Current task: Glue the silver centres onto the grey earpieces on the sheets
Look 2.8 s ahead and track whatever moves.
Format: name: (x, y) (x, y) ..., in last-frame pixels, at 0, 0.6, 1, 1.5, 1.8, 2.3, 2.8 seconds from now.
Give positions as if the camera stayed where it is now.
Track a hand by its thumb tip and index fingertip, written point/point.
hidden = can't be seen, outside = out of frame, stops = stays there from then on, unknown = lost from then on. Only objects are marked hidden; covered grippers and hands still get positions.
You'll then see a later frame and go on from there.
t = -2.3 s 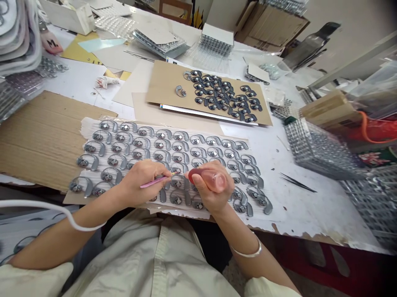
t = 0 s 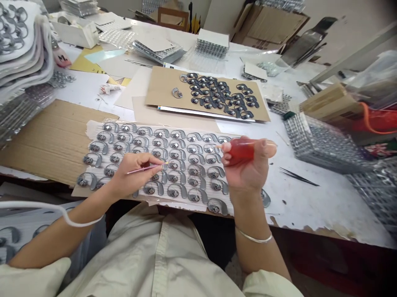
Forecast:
red glue squeeze bottle: (248, 149) (322, 183) (304, 228) (319, 236) (321, 237) (313, 238) (318, 240)
pink pick-up pen: (145, 169) (144, 208) (143, 195) (164, 213) (221, 236) (217, 213) hidden
left hand: (162, 168)/(163, 167) (158, 196)/(166, 195) (159, 187)/(160, 181) (177, 197)/(184, 197) (215, 215)/(214, 222) (213, 206)/(211, 203) unknown
right hand: (265, 138)/(241, 139) (358, 182)/(309, 174) (340, 226)/(307, 221) (355, 235)/(312, 225) (357, 239)/(309, 223) (347, 239)/(308, 228) (348, 240)/(308, 228)

